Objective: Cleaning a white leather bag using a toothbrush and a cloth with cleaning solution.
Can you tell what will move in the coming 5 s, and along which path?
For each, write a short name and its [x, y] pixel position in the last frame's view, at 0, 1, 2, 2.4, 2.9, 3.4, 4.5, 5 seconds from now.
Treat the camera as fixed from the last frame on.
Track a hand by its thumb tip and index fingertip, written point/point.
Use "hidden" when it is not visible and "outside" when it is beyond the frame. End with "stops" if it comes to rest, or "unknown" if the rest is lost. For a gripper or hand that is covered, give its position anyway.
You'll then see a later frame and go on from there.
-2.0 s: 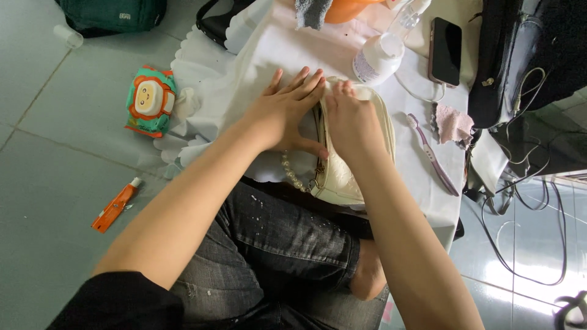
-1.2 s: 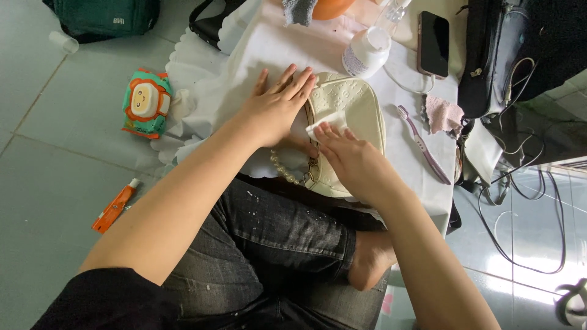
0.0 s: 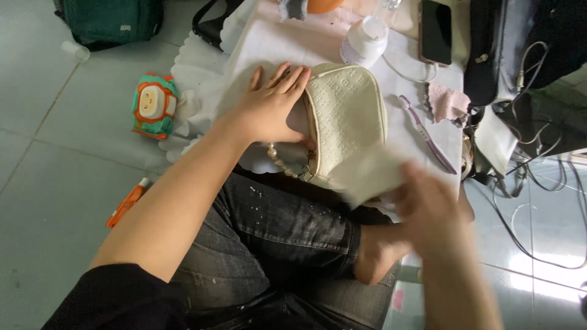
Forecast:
white leather handbag with pearl handle: [347, 126] [350, 129] [352, 132] [353, 133] [352, 134] [353, 130] [352, 136] [348, 139]
white wet wipe: [369, 174] [332, 171] [396, 124] [386, 131] [380, 167] [342, 167] [353, 204] [342, 86]
left hand: [305, 144]/[304, 71] [310, 152]/[309, 73] [322, 158]/[312, 74] [322, 159]/[312, 74] [311, 152]/[312, 75] [305, 148]/[312, 74] [309, 151]/[312, 75] [335, 136]/[312, 70]
right hand: [405, 172]/[391, 174] [339, 197]/[333, 175] [411, 142]/[409, 123] [392, 154]/[388, 134] [383, 179]/[383, 173] [342, 185]/[338, 173] [370, 208]/[362, 202] [350, 92]/[348, 81]

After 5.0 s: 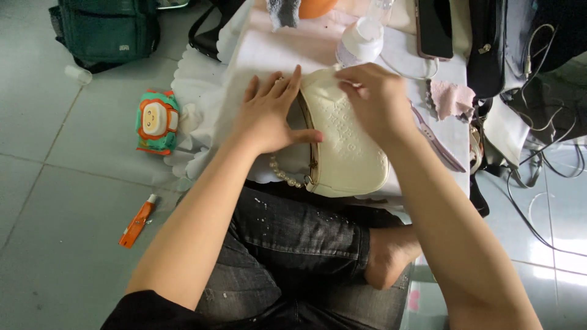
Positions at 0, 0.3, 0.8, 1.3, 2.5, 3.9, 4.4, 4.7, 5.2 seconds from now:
white wet wipe: [334, 82] [339, 83] [370, 141] [357, 189] [330, 183] [338, 189] [374, 189] [353, 168] [330, 90]
left hand: [330, 136]/[303, 68] [329, 141]/[311, 78] [331, 149]/[314, 78] [326, 151]/[313, 80] [309, 164]/[315, 80] [312, 164]/[317, 82] [323, 162]/[317, 83] [327, 160]/[315, 81] [321, 165]/[318, 85]
right hand: [342, 89]/[339, 78] [350, 87]/[339, 82] [388, 150]/[380, 143] [366, 204]/[363, 196] [337, 198]/[329, 186] [343, 203]/[342, 188] [375, 198]/[379, 186] [368, 170]/[368, 164] [345, 86]/[347, 85]

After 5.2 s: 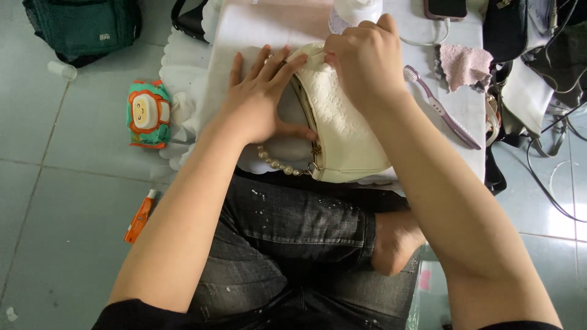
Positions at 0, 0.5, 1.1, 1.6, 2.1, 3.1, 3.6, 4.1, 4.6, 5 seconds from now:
white leather handbag with pearl handle: [343, 121] [340, 123] [347, 109] [344, 113] [340, 117] [344, 119] [347, 116] [350, 116] [353, 116] [344, 118]
white wet wipe: [317, 60] hidden hidden [356, 93] [348, 87] [331, 74] [366, 87] [393, 139] [335, 203] [357, 101]
left hand: [313, 146]/[302, 56] [313, 145]/[301, 51] [314, 145]/[301, 51] [304, 133]/[297, 53] [314, 140]/[298, 54] [311, 133]/[302, 52] [318, 147]/[301, 56] [319, 146]/[303, 58] [312, 139]/[303, 62] [320, 139]/[304, 61]
right hand: [334, 54]/[335, 52] [316, 78]/[316, 80] [343, 155]/[341, 152] [371, 90]/[367, 84] [340, 88]/[338, 86] [335, 82]/[331, 65] [373, 93]/[364, 81] [398, 153]/[389, 141] [350, 211]/[345, 196] [354, 96]/[358, 97]

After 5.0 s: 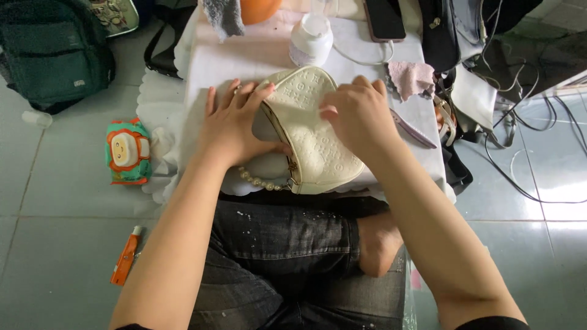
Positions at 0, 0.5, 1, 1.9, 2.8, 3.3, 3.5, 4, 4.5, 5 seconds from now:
white leather handbag with pearl handle: [314, 131] [307, 134] [307, 125] [308, 128] [307, 132] [321, 134] [322, 136] [318, 148] stops
white wet wipe: [323, 116] [303, 107] [302, 128] [319, 144] [340, 197] [352, 228] [371, 255] [395, 229] [229, 227] [110, 173]
left hand: [294, 152]/[271, 85] [295, 152]/[272, 88] [295, 153]/[270, 85] [295, 154]/[269, 86] [293, 151]/[269, 84] [299, 145]/[276, 80] [316, 148]/[283, 100] [362, 220]/[347, 172] [226, 238]/[214, 221] [118, 173]/[107, 168]
right hand: [319, 111]/[324, 111] [306, 109]/[303, 100] [307, 132]/[304, 141] [319, 156]/[321, 142] [301, 129]/[304, 132] [359, 219]/[355, 218] [378, 245]/[374, 247] [411, 224]/[400, 216] [314, 267]/[308, 242] [357, 279]/[346, 275]

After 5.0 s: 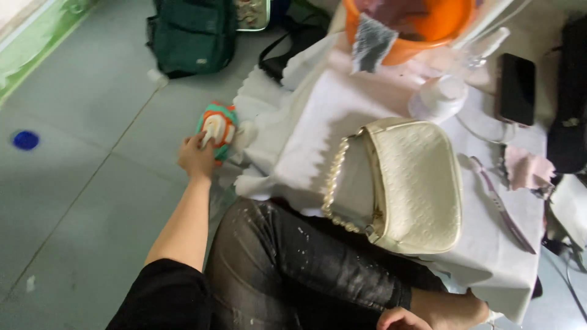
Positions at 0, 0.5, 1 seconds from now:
grey cleaning cloth: [371, 43] [371, 43] [328, 36]
left hand: [212, 141]/[206, 134] [282, 56]/[268, 40] [317, 18]/[313, 24]
right hand: outside/[385, 324] outside/[425, 318] [379, 306]/[359, 295]

